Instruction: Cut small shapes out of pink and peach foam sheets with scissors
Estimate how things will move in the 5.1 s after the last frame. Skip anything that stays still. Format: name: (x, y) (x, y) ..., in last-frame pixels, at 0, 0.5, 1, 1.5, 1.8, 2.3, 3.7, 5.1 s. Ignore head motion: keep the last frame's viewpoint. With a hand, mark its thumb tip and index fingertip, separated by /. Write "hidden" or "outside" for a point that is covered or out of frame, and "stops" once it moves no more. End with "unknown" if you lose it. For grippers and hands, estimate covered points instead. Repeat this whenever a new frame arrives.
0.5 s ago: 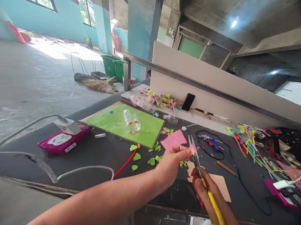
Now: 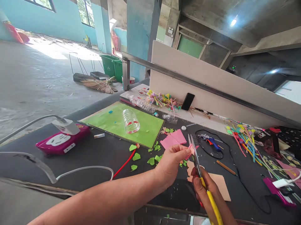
scissors with yellow and red handles: hidden (203, 172) (217, 172) (221, 170) (225, 169) (220, 169) (206, 186) (202, 184)
small pink and peach foam piece: (192, 149) (192, 151) (201, 180) (200, 171) (202, 163) (196, 159) (188, 151) (187, 150)
left hand: (192, 151)/(189, 154) (191, 151)/(189, 155) (202, 180)/(199, 182) (201, 162)/(202, 170) (206, 171)/(205, 169) (200, 162)/(199, 165) (191, 155)/(191, 157) (189, 154)/(189, 156)

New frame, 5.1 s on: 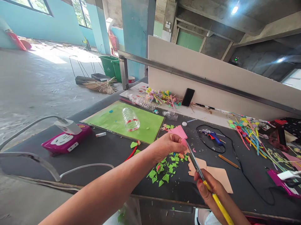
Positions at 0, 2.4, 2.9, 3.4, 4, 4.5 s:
scissors with yellow and red handles: (202, 177) hidden (212, 164) (216, 167) (223, 163) (220, 162)
small pink and peach foam piece: (185, 144) (187, 143) (193, 153) (200, 171) (205, 165) (203, 158)
left hand: (188, 149)/(187, 150) (191, 146)/(191, 150) (198, 159)/(196, 162) (203, 178)/(202, 180) (207, 173)/(203, 168) (203, 162)/(199, 164)

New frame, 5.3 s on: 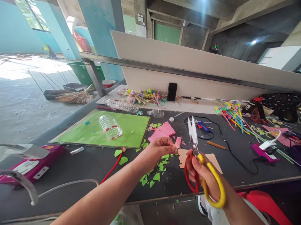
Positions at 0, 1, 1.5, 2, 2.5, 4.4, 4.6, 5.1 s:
scissors with yellow and red handles: (198, 156) (200, 180) (198, 180) (196, 179) (196, 179) hidden (209, 171) (201, 155)
small pink and peach foam piece: (178, 144) (178, 149) (175, 149) (173, 149) (173, 149) (173, 148) (172, 145) (188, 156)
left hand: (177, 148)/(175, 150) (174, 156)/(172, 155) (172, 155)/(170, 155) (171, 155)/(167, 155) (171, 154)/(167, 155) (171, 152)/(168, 152) (171, 150)/(167, 150) (186, 161)/(182, 162)
right hand: (193, 157)/(189, 155) (201, 189)/(194, 188) (193, 188)/(193, 188) (192, 186)/(193, 187) (191, 186)/(193, 188) unknown

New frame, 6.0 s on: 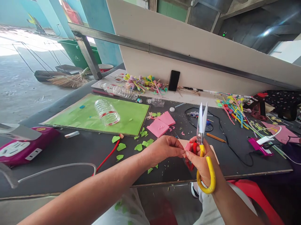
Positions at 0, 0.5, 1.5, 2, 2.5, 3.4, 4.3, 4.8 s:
scissors with yellow and red handles: (201, 145) (198, 157) (196, 159) (195, 159) (194, 160) (194, 160) (191, 157) (189, 156)
small pink and peach foam piece: (188, 148) (172, 127) (177, 131) (177, 133) (177, 133) (178, 133) (175, 132) (175, 131)
left hand: (188, 153)/(186, 154) (172, 128)/(170, 132) (175, 134)/(174, 137) (177, 136)/(174, 138) (175, 136)/(174, 139) (177, 135)/(175, 139) (176, 134)/(173, 137) (175, 133)/(173, 137)
right hand: (185, 148)/(190, 142) (190, 158)/(190, 156) unknown

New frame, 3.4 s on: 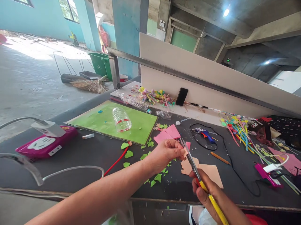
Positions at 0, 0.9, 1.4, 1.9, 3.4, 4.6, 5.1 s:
scissors with yellow and red handles: (199, 179) (197, 175) (196, 174) (195, 174) (207, 167) (214, 161) (213, 161)
small pink and peach foam piece: (187, 148) (185, 147) (184, 146) (184, 146) (192, 175) (196, 164) (196, 163)
left hand: (186, 151)/(183, 154) (185, 149)/(182, 152) (184, 148)/(181, 151) (184, 148)/(180, 151) (192, 177)/(191, 179) (195, 164)/(190, 161) (195, 163)/(190, 164)
right hand: (197, 184)/(189, 178) (195, 178)/(190, 176) (193, 176)/(189, 178) (191, 175)/(189, 178) (194, 172)/(197, 163) (199, 161)/(204, 156) (198, 161)/(204, 156)

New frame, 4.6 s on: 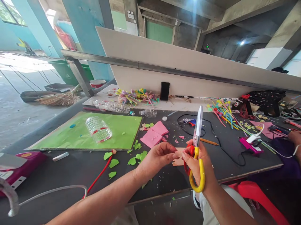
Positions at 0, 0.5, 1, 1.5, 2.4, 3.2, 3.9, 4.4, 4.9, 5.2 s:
scissors with yellow and red handles: (196, 147) (195, 147) (194, 148) (196, 147) (187, 157) (184, 173) stops
small pink and peach foam piece: (180, 154) (180, 154) (178, 156) (181, 153) (165, 145) (159, 145) (159, 146) stops
left hand: (178, 155)/(175, 153) (178, 154)/(176, 156) (177, 153)/(174, 157) (179, 156)/(179, 154) (164, 144)/(163, 145) (160, 145)/(157, 146) (160, 147)/(157, 148) (159, 148)/(155, 148) stops
right hand: (182, 151)/(187, 145) (181, 152)/(187, 145) (180, 152)/(184, 145) (183, 150)/(188, 144) (183, 160)/(179, 159) (183, 177)/(177, 180) (180, 177)/(177, 182) (181, 178)/(179, 182) unknown

